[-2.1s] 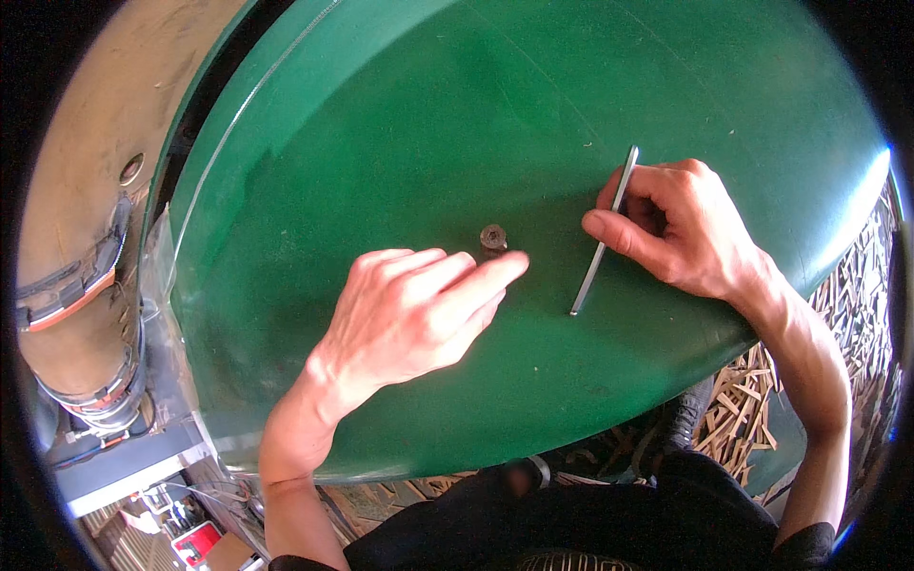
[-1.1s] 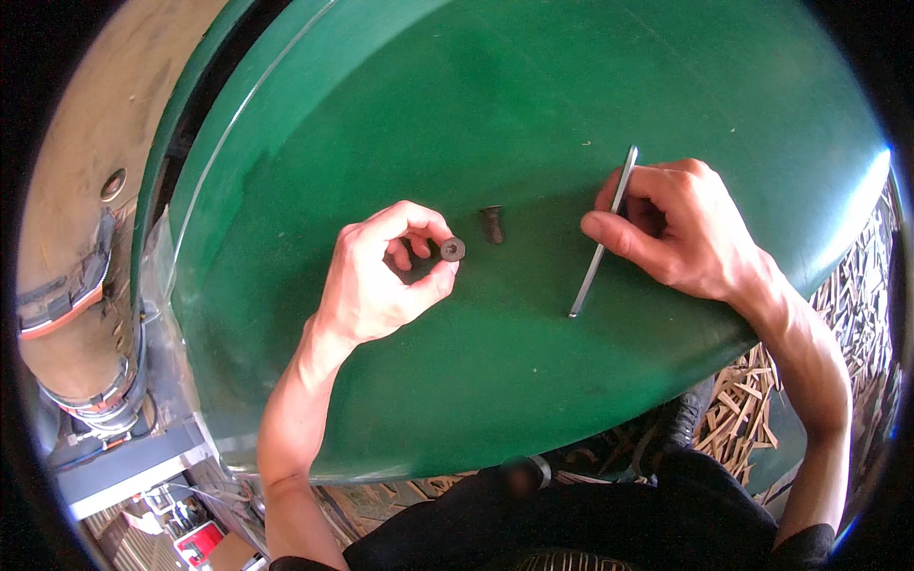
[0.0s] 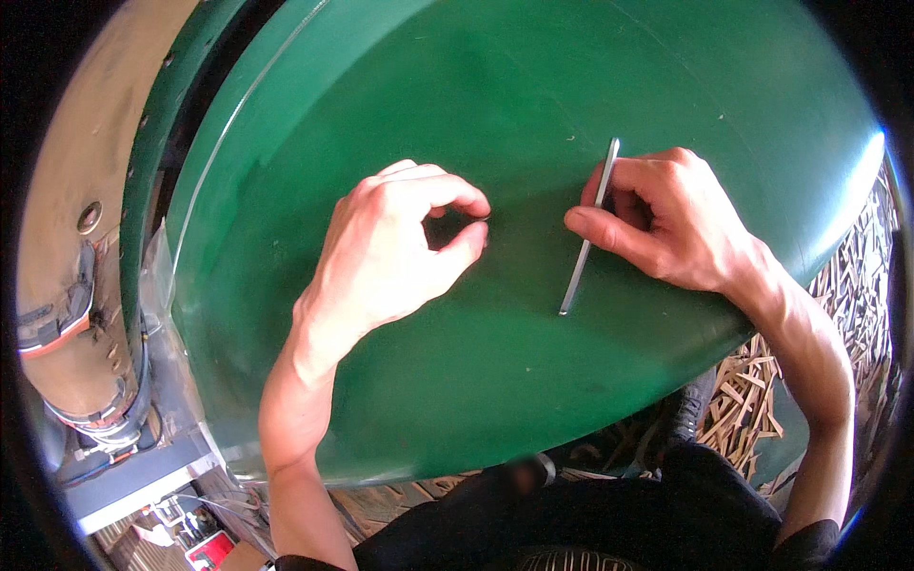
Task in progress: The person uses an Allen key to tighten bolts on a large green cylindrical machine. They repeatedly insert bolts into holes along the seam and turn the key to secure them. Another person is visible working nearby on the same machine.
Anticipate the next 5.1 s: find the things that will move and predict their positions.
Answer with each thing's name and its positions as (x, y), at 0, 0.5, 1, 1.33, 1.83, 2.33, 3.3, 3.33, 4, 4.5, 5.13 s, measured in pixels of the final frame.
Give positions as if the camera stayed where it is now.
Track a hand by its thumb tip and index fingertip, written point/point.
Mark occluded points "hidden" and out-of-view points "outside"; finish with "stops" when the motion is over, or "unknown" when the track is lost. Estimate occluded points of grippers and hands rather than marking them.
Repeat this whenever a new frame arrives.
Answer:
silver Allen key: (590, 227) (594, 227) (593, 227) (595, 226) (599, 228) (588, 209) (600, 177) (603, 180) (600, 16) hidden hidden
dark countersunk bolt: hidden (441, 244) (441, 244) (436, 250) (463, 271) (498, 282) (348, 151) (345, 149) (174, 12) hidden hidden
dark countersunk bolt: (483, 228) (461, 243) (446, 253) stops
left hand: (471, 234)/(466, 213) (445, 259)/(444, 242) (423, 260)/(421, 221) (417, 269)/(414, 234) (464, 291)/(456, 269) (497, 298)/(488, 268) (361, 142)/(398, 131) (358, 140)/(398, 130) (239, 5)/outside unknown
right hand: (580, 223)/(622, 219) (584, 227)/(621, 222) (583, 226)/(622, 219) (584, 222)/(630, 220) (589, 221)/(623, 218) (551, 231)/(556, 225) (645, 206)/(592, 145) (644, 212)/(589, 148) (676, 117)/outside unknown

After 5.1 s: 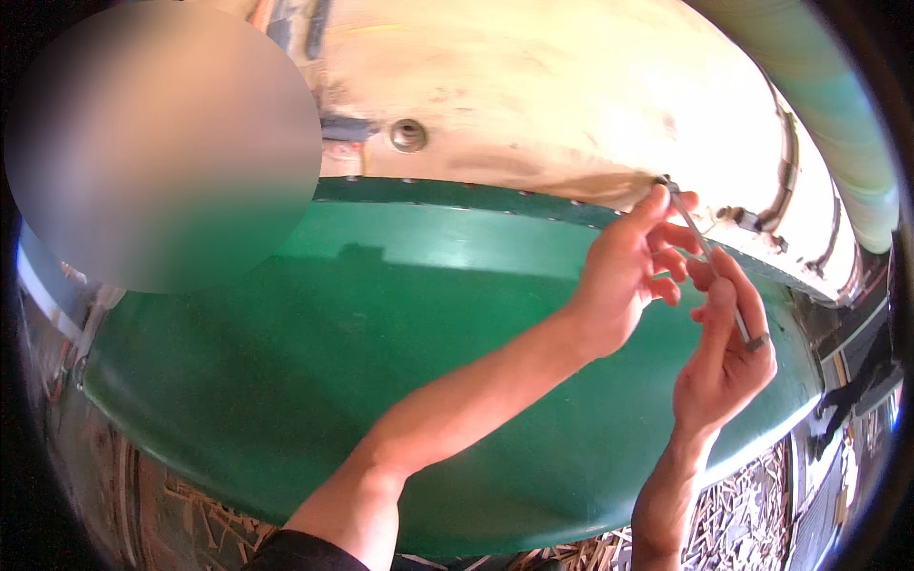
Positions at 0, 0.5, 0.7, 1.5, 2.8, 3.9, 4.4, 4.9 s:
silver Allen key: (713, 261) (716, 321) (750, 317) (743, 290) (764, 284) (773, 267) (784, 268) (784, 260)
dark countersunk bolt: (667, 184) (698, 233) (719, 224) (710, 206) (726, 215) (719, 206) (728, 210) (730, 210)
left hand: (646, 187)/(682, 201) (685, 229)/(709, 253) (711, 225)/(726, 248) (710, 219)/(718, 229) (751, 234)/(759, 253) (753, 221)/(764, 244) (752, 224)/(769, 231) (758, 218)/(773, 230)
right hand: (712, 287)/(707, 256) (699, 341)/(717, 299) (759, 326)/(744, 287) (762, 288)/(737, 258) (794, 304)/(760, 337) (781, 310)/(790, 285) (805, 275)/(797, 282) (825, 260)/(807, 274)

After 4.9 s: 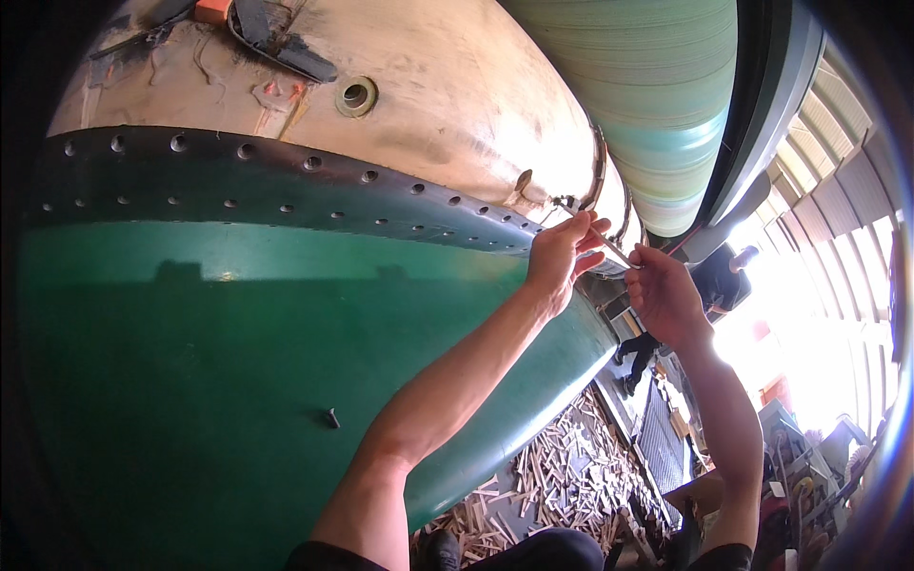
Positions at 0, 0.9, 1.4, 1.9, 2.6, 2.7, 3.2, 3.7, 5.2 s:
silver Allen key: (606, 241) (620, 227) (608, 231) (607, 238) (610, 234) (611, 229) (609, 232) (608, 231) (572, 213)
left hand: (584, 210)/(595, 220) (590, 208)/(601, 213) (586, 204)/(595, 218) (588, 206)/(593, 216) (585, 205)/(592, 219) (585, 203)/(596, 213) (589, 205)/(594, 220) (590, 205)/(597, 219) (531, 270)/(531, 287)
right hand: (644, 242)/(626, 251) (654, 234)/(634, 256) (637, 232)/(626, 244) (631, 257)/(631, 248) (635, 244)/(633, 240) (637, 245)/(634, 240) (619, 249)/(625, 238) (634, 222)/(625, 202) (566, 224)/(568, 226)

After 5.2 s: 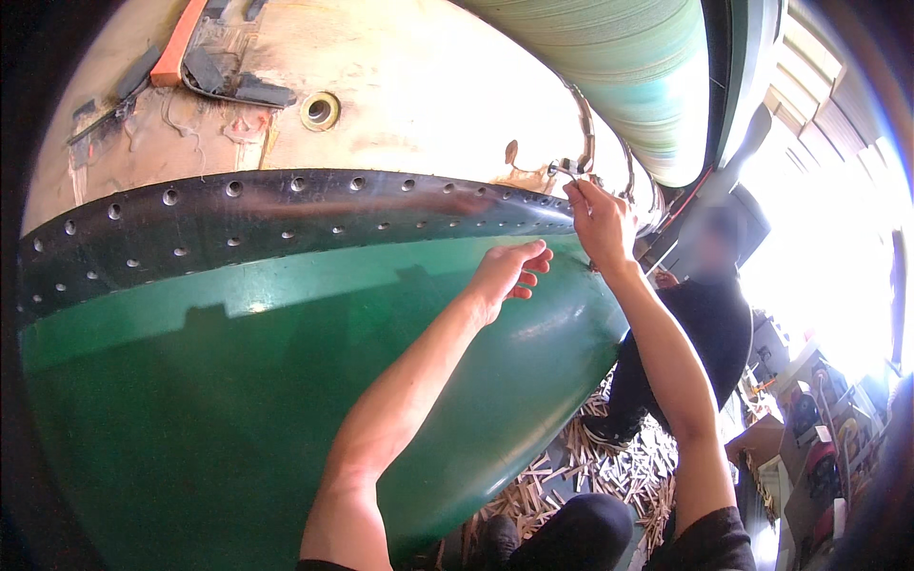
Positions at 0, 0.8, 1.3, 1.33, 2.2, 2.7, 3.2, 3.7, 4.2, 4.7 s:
silver Allen key: (574, 178) (549, 191) (575, 176) (576, 175) (577, 173) (577, 177) (578, 174) (573, 176) (562, 199) (562, 208)
left hand: (543, 243)/(547, 260) (516, 331)/(515, 336) (509, 328)/(508, 329) (507, 328)/(506, 330) (505, 331)/(504, 332) (501, 334)/(500, 336) (502, 334)/(501, 336) (501, 338)/(501, 340) (516, 334)/(518, 334) (502, 325)/(503, 327)
right hand: (571, 191)/(573, 192) (539, 182)/(511, 196) (565, 198)/(555, 203) (569, 197)/(560, 200) (571, 190)/(566, 198) (569, 192)/(563, 202) (578, 186)/(578, 187) (574, 193)/(568, 205) (564, 207)/(546, 228) (555, 208)/(537, 216)

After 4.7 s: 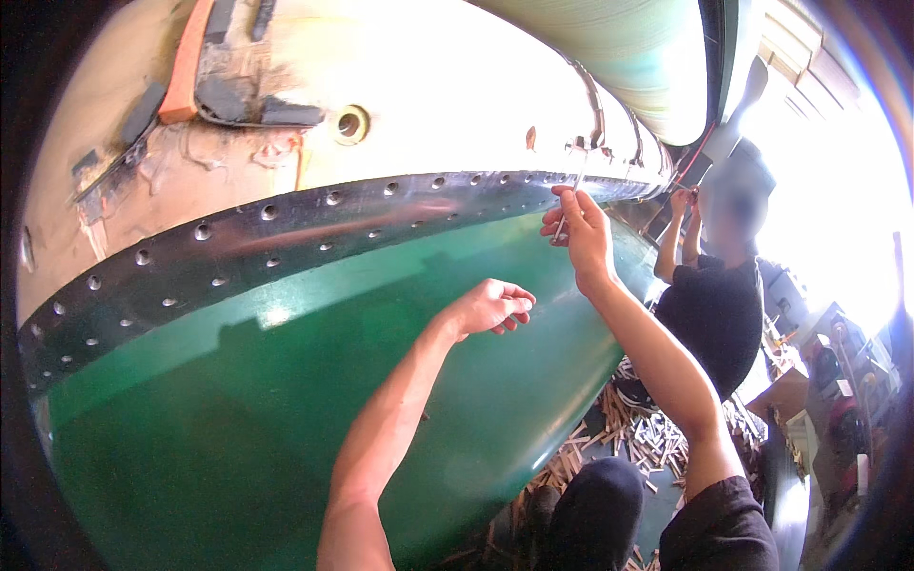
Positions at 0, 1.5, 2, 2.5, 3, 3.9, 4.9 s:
silver Allen key: (574, 190) (592, 150) (580, 167) (585, 164) (590, 143) stops
right hand: (568, 191)/(552, 199) (598, 175)/(591, 161) (586, 185)/(581, 180) (588, 183)/(586, 174) (612, 148)/(598, 139) (609, 150)/(594, 132) (610, 153)/(603, 141)

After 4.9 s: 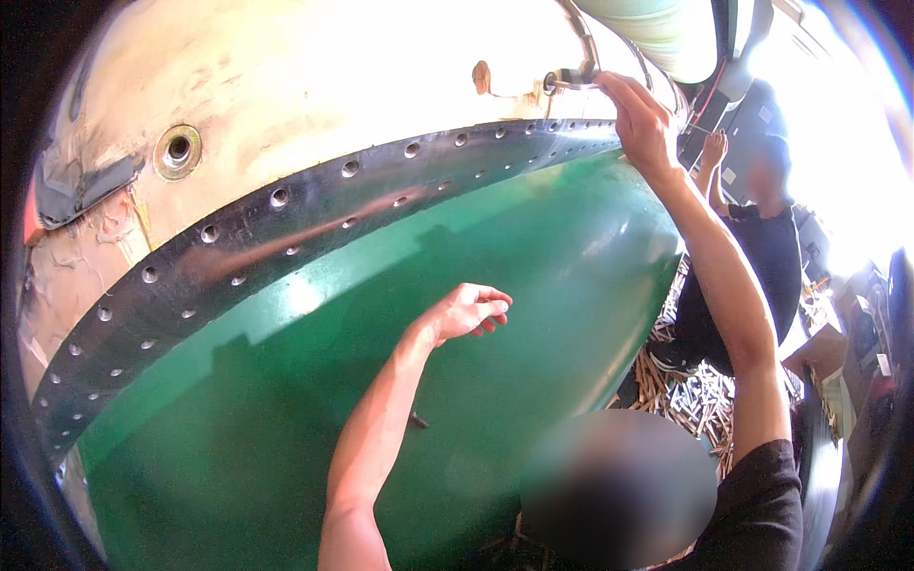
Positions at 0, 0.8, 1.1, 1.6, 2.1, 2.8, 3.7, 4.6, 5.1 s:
silver Allen key: (586, 86) (598, 81) (579, 104) (581, 102) (585, 87) (579, 103) (543, 129) (548, 214) (504, 338)
dark countersunk bolt: (550, 83) (544, 80) (543, 82) (546, 83) (548, 82) (548, 84) (522, 94) hidden hidden
left hand: (507, 304)/(509, 304) (509, 305)/(511, 305) (506, 305)/(509, 305) (508, 305)/(510, 305) (509, 304)/(512, 304) (513, 307)/(515, 306) (548, 407)/(561, 362) outside/(669, 570) (445, 367)/(438, 349)
right hand: (612, 87)/(600, 73) (607, 107)/(603, 93) (597, 129)/(590, 113) (595, 126)/(591, 110) (605, 116)/(597, 101) (590, 134)/(581, 123) (571, 121)/(561, 148) (541, 240)/(531, 266) (520, 357)/(512, 359)

